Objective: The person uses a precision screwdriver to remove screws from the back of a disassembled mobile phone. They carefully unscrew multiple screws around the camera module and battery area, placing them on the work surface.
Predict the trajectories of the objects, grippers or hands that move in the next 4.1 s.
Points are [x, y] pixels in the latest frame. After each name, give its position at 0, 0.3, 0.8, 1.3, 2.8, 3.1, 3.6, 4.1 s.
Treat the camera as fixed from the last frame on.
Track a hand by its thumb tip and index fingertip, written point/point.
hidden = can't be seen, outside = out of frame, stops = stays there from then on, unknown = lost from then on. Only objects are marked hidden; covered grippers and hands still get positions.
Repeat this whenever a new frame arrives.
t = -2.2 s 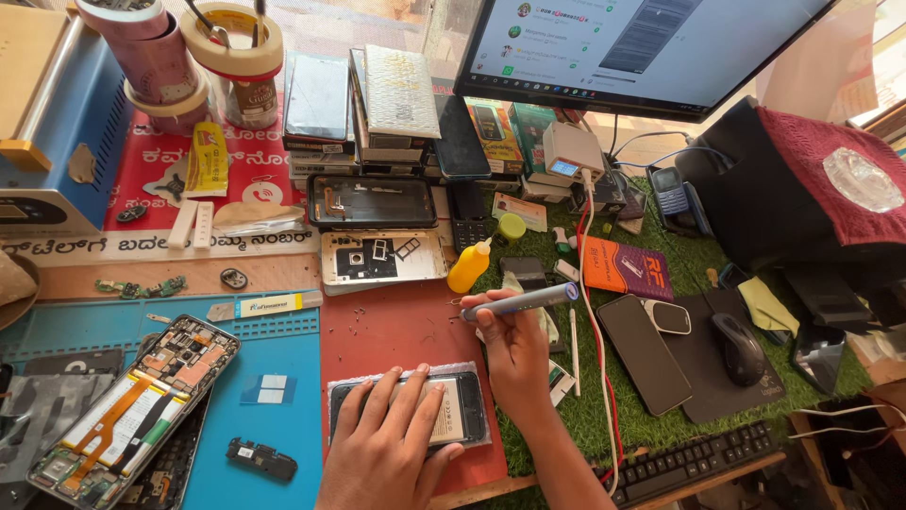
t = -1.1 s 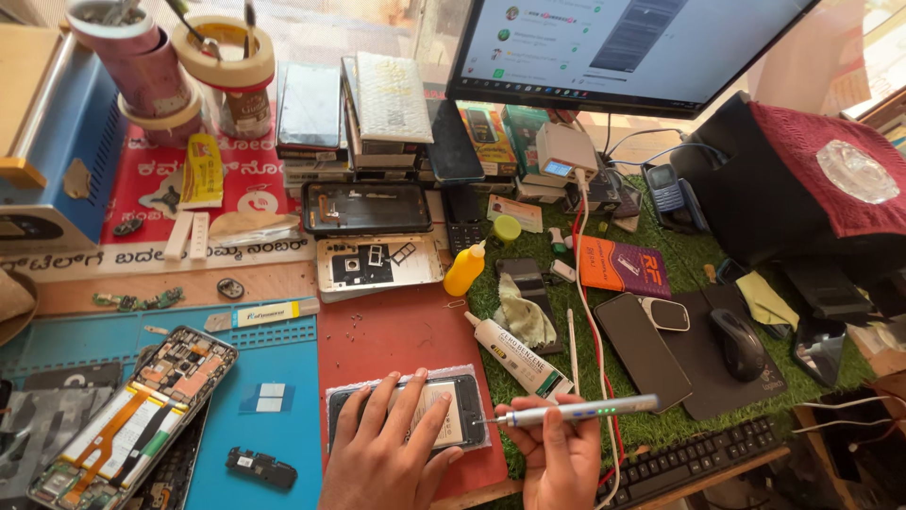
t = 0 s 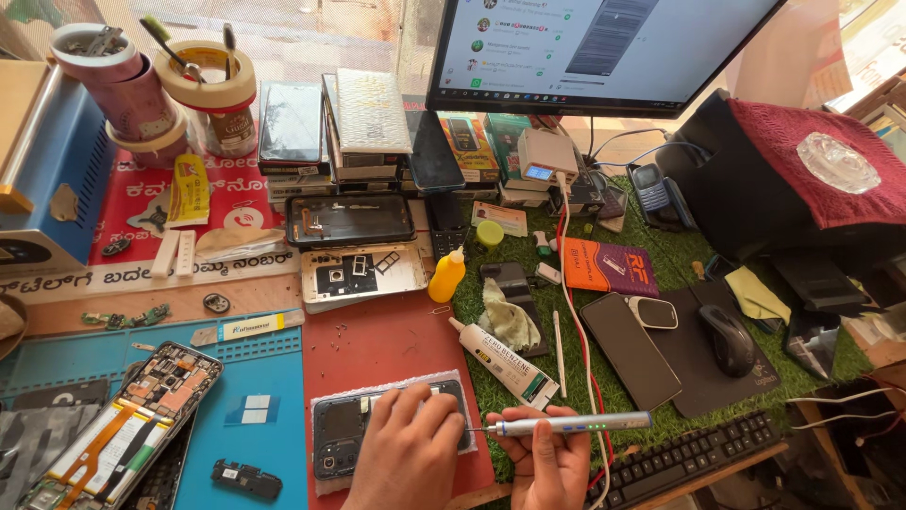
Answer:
silver electric precision screwdriver with blue cap: [569, 424] [568, 422] [570, 423] [563, 426] [564, 430] [563, 447] [547, 444] [565, 434]
left hand: [452, 435]/[454, 422] [446, 446]/[449, 434] [443, 452]/[447, 438] stops
right hand: [546, 421]/[548, 406] [548, 422]/[547, 406] [549, 424]/[549, 406] [535, 430]/[537, 408] [535, 432]/[539, 409] [521, 441]/[523, 425] [502, 445]/[512, 419] [527, 435]/[535, 410]

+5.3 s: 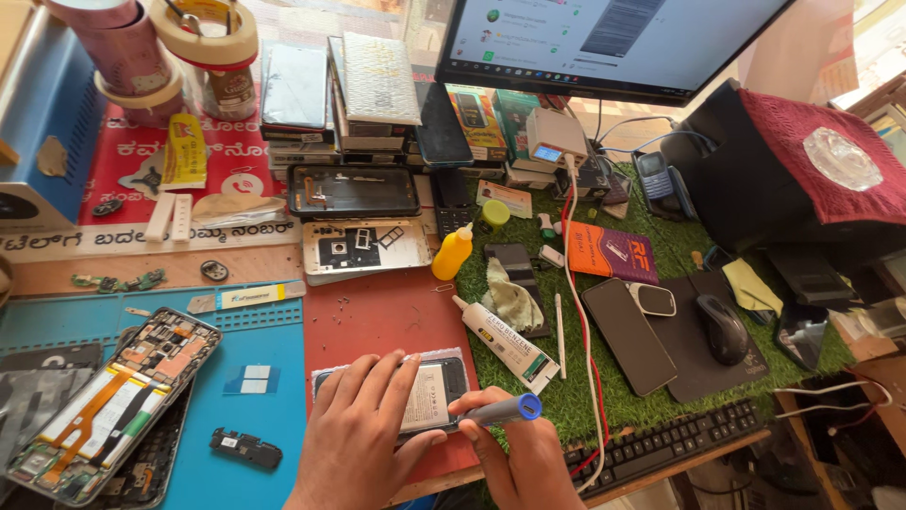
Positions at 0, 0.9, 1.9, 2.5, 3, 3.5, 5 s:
silver electric precision screwdriver with blue cap: [501, 411] [504, 400] [453, 330] [389, 323] [421, 329] [413, 328] [428, 325]
left hand: [439, 438]/[408, 355] [445, 436]/[410, 364] [317, 403]/[299, 390] [354, 457]/[308, 414] [348, 450]/[311, 417] [347, 452]/[314, 414] [326, 390]/[315, 379]
right hand: [470, 425]/[471, 409] [471, 416]/[476, 401] [417, 345]/[419, 333] [349, 342]/[356, 318] [384, 349]/[396, 331] [378, 345]/[388, 330] [400, 338]/[407, 326]

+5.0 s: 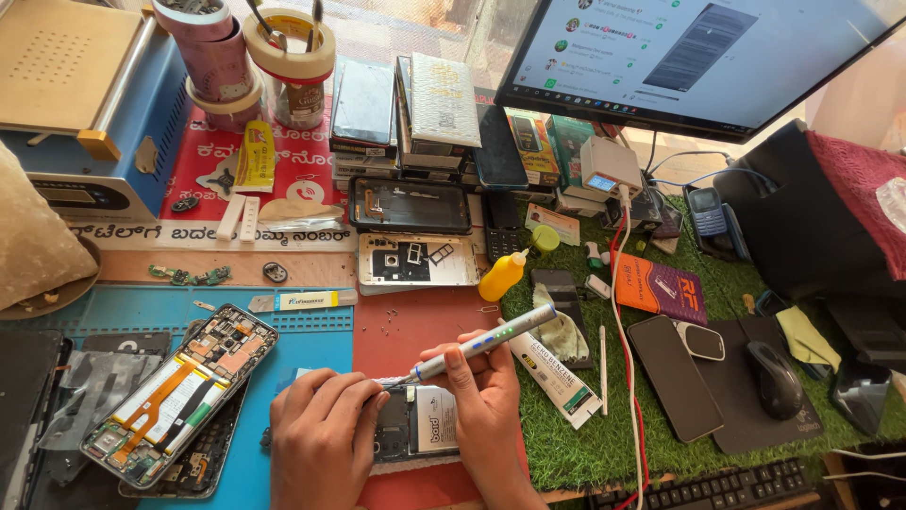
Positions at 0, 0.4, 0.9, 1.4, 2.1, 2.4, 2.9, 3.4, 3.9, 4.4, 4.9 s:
silver electric precision screwdriver with blue cap: [481, 343] [480, 344] [465, 361] [535, 358] [536, 356] [538, 357] [542, 356] [546, 372] [525, 376] stops
left hand: [381, 398]/[372, 386] [380, 398]/[371, 386] [388, 427]/[352, 387] [402, 366]/[400, 367] [404, 373]/[411, 363] [400, 373]/[406, 366] [420, 360]/[413, 355] [409, 406]/[409, 399] [403, 408]/[399, 396] stops
right hand: [454, 353]/[460, 342] [451, 355]/[457, 344] [421, 377]/[437, 350] [495, 357]/[507, 340] [499, 357]/[512, 340] [502, 356]/[513, 343] [512, 359]/[521, 341] [525, 374]/[522, 357] [495, 384]/[496, 363] [489, 387]/[494, 364] [482, 391]/[492, 368]

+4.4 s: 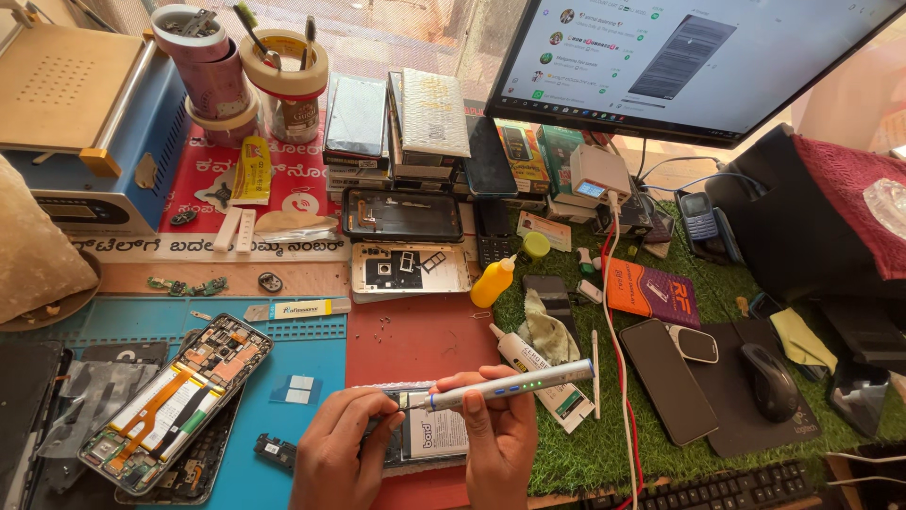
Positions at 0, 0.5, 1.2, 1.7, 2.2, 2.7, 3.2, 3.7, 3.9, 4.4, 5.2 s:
silver electric precision screwdriver with blue cap: [508, 385] [507, 389] [439, 374] [421, 374] [392, 363] [386, 363] [388, 358] [399, 294] [381, 295] [388, 293] [526, 376]
left hand: [393, 415]/[385, 402] [396, 416]/[385, 406] [373, 437]/[345, 409] [371, 435]/[343, 409] [369, 437]/[341, 409] [368, 436]/[341, 410] [368, 439]/[343, 405] [367, 440]/[341, 405] [368, 442]/[342, 405] [368, 442]/[344, 405] [368, 439]/[347, 413]
right hand: [474, 394]/[480, 371] [466, 398]/[478, 375] [399, 392]/[416, 358] [383, 394]/[393, 365] [364, 391]/[370, 375] [359, 393]/[364, 375] [358, 390]/[363, 372] [360, 319]/[366, 304] [349, 322]/[358, 306] [357, 319]/[365, 302] [504, 386]/[502, 374]

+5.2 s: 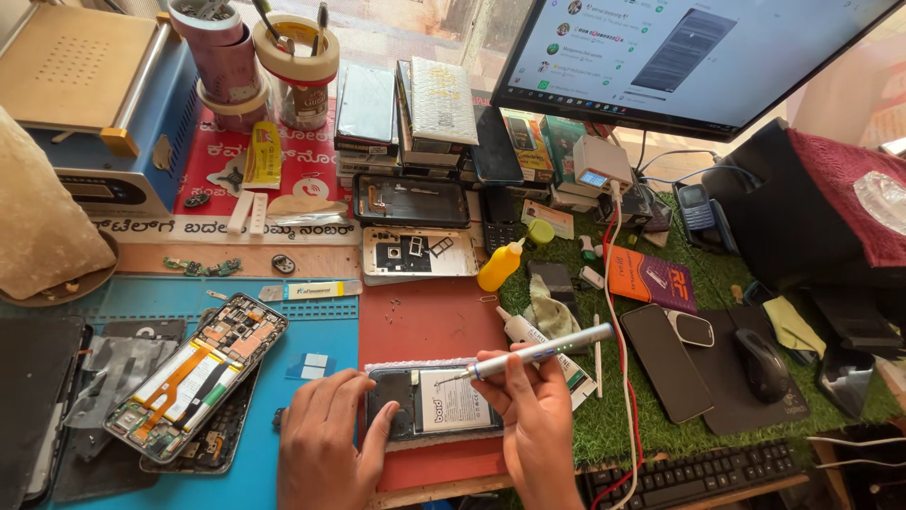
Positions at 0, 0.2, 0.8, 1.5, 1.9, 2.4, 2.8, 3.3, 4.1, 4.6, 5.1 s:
silver electric precision screwdriver with blue cap: [538, 351] [539, 366] [514, 401] [486, 405] [486, 404] [488, 407] [489, 405] [489, 413] [492, 417] stops
left hand: [387, 409]/[368, 384] [385, 411]/[372, 385] [369, 436]/[381, 410] [344, 423]/[352, 403] [343, 424]/[353, 404] [350, 426]/[359, 406] [352, 426]/[359, 407] [361, 437]/[369, 405] [378, 439]/[377, 406] stops
right hand: [517, 360]/[514, 350] [519, 375]/[513, 365] [490, 406]/[488, 394] [459, 413]/[458, 398] [458, 411]/[456, 400] [459, 410]/[454, 403] [458, 410]/[453, 403] [455, 420]/[457, 405] stops

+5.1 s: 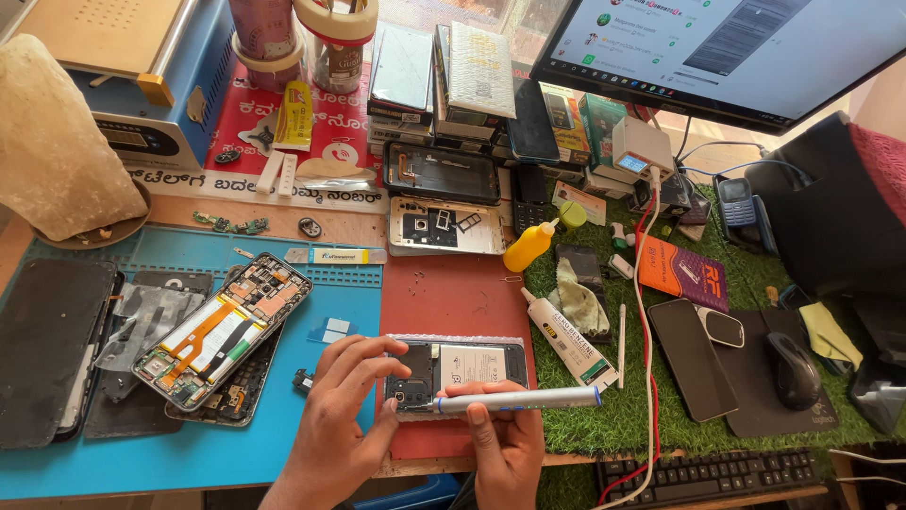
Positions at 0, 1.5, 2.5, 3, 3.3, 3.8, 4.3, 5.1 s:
silver electric precision screwdriver with blue cap: [515, 401] [451, 404] [440, 397] [440, 394] [442, 393] [448, 396] [499, 259] [510, 279]
left hand: [394, 408]/[401, 375] [380, 409]/[393, 376] [412, 421]/[392, 348] [408, 422]/[395, 343] [407, 423]/[395, 345] [414, 418]/[396, 345] stops
right hand: [477, 405]/[484, 387] [417, 416]/[421, 403] [411, 415]/[414, 400] [411, 416]/[412, 400] [410, 416]/[414, 398] [424, 421]/[420, 390] [465, 273]/[470, 260] [479, 295]/[481, 279]

